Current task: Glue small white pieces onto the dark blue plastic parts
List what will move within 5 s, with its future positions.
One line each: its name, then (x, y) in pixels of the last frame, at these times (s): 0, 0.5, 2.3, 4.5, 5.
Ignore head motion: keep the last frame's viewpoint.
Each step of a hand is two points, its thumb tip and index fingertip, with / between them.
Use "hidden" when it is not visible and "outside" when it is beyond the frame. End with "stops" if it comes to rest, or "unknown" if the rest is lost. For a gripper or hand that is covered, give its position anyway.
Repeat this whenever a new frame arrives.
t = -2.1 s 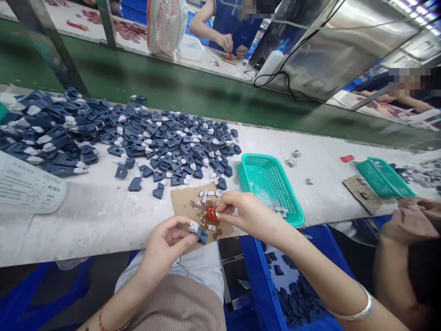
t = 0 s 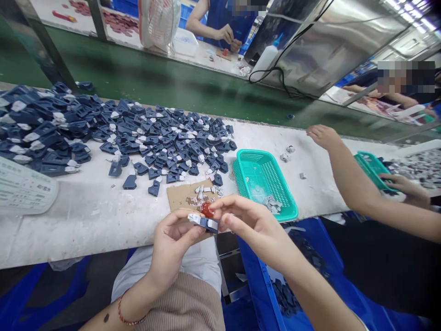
dark blue plastic part with white tip: (205, 222) (200, 223) (188, 224) hidden (121, 91)
small white plastic piece: (213, 224) hidden (233, 239) hidden hidden
left hand: (205, 224)/(199, 216) (207, 225)/(200, 219) (233, 240)/(227, 233) unknown

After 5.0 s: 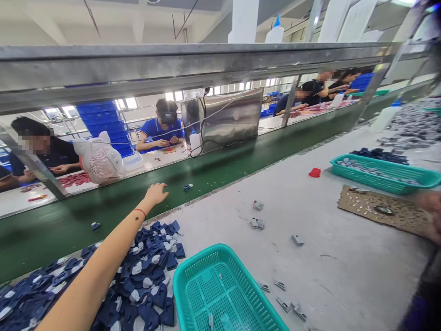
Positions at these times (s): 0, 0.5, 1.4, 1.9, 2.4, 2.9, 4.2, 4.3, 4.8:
left hand: (169, 191)/(167, 186) (187, 186)/(185, 185) outside unknown

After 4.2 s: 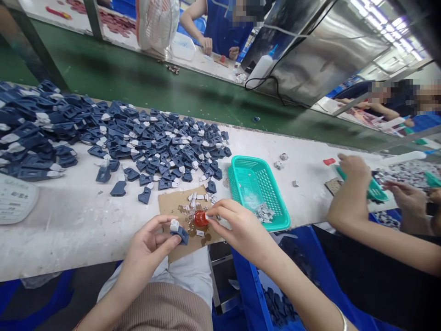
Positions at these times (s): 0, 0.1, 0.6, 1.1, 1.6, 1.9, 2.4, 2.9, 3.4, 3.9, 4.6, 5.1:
dark blue plastic part with white tip: (179, 232) (181, 233) (192, 225) (198, 223) (196, 227) (197, 233) (173, 248) (212, 233) (237, 56) (240, 46) stops
dark blue plastic part with white tip: (256, 119) (256, 119) (256, 119) (256, 119) (256, 119) (256, 119) (256, 119) (256, 119) (256, 119) (256, 119) (287, 53) (193, 190)
small white plastic piece: (207, 215) (206, 215) (212, 212) (206, 223) (203, 229) (207, 235) (198, 224) (191, 215) hidden hidden hidden hidden
left hand: (181, 233)/(177, 222) (183, 234)/(180, 227) (194, 228)/(189, 222) (203, 229)/(197, 221) (202, 232)/(195, 227) (202, 238)/(196, 232) (176, 243)/(187, 236) (184, 216)/(192, 211) (171, 96)/(166, 96) (200, 101)/(197, 96) (217, 95)/(217, 92) (195, 188)/(186, 180)
right hand: (211, 217)/(206, 220) (210, 218)/(205, 221) (214, 213)/(212, 213) (208, 224)/(204, 223) (206, 230)/(201, 231) (216, 216)/(197, 212) (181, 230)/(163, 219) (211, 212)/(186, 201) (264, 211)/(254, 209) (251, 206)/(243, 208) (257, 196)/(246, 196) (253, 197)/(249, 199)

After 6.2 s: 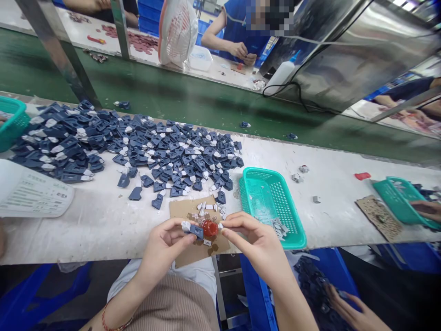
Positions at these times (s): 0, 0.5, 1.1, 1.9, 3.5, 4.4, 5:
dark blue plastic part with white tip: (193, 229) (193, 231) (190, 239) (198, 241) (170, 112) (137, 107) (137, 107)
dark blue plastic part with white tip: (245, 124) (245, 124) (245, 124) (245, 124) (245, 124) (200, 101) (191, 178)
small white plastic piece: (220, 226) (201, 233) (199, 242) (210, 244) hidden hidden hidden
left hand: (197, 234)/(196, 226) (201, 238)/(196, 231) (199, 241)/(195, 236) (209, 246)/(204, 237) (184, 104)/(179, 105) (200, 103)/(198, 101) (197, 174)/(191, 168)
right hand: (222, 227)/(220, 228) (202, 236)/(200, 234) (200, 244)/(199, 241) (210, 223)/(184, 222) (266, 216)/(255, 211) (270, 215)/(264, 211) (266, 210)/(261, 209)

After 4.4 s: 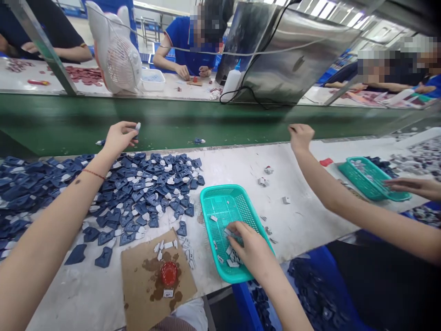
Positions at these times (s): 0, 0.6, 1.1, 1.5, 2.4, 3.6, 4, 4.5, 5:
dark blue plastic part with white tip: (136, 131) (105, 237) (117, 287) (124, 288) (161, 312) outside (153, 303) (160, 263) (98, 143)
small white plastic piece: (227, 232) (213, 233) (160, 276) (159, 275) (270, 310) outside outside (159, 289) hidden
left hand: (139, 133)/(139, 129) (107, 233)/(110, 221) (113, 291)/(115, 279) (117, 299)/(118, 284) (154, 327)/(155, 310) outside outside (154, 292)/(164, 279) (95, 144)/(94, 141)
right hand: (231, 234)/(226, 231) (216, 238)/(215, 234) (165, 276)/(161, 277) (162, 275)/(160, 282) (265, 311)/(269, 304) outside (137, 325)/(124, 312) (180, 275)/(163, 250) (232, 247)/(225, 252)

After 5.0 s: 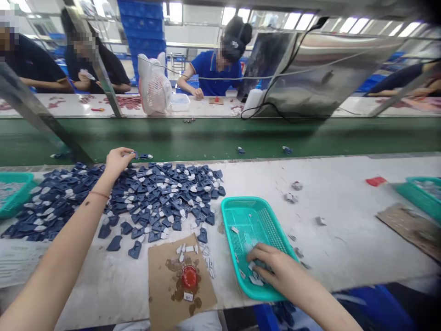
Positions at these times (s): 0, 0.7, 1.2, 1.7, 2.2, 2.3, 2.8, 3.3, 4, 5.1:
dark blue plastic part with white tip: (132, 154) (116, 153) (104, 152) (104, 152) (104, 152) (104, 152) hidden hidden hidden hidden
dark blue plastic part with white tip: (145, 156) (141, 154) (153, 173) (138, 272) (140, 283) (142, 284) (149, 297) (142, 304) (142, 314) (143, 306)
small white plastic piece: hidden hidden (241, 256) (184, 277) (181, 273) (182, 274) (159, 295) (148, 305) (149, 316) (152, 305)
left hand: (134, 155)/(133, 153) (136, 156)/(133, 156) (155, 170)/(152, 167) (147, 267)/(153, 254) (145, 286)/(145, 277) (146, 286)/(146, 278) (151, 302)/(149, 292) (147, 306)/(147, 300) (147, 318)/(142, 308) (158, 307)/(150, 297)
right hand: (254, 262)/(246, 266) (254, 251)/(250, 256) (244, 257)/(240, 259) (188, 277)/(184, 280) (184, 274)/(182, 284) (183, 274)/(182, 286) (162, 297)/(159, 296) (151, 306)/(144, 308) (150, 297)/(146, 278) (154, 285)/(139, 276)

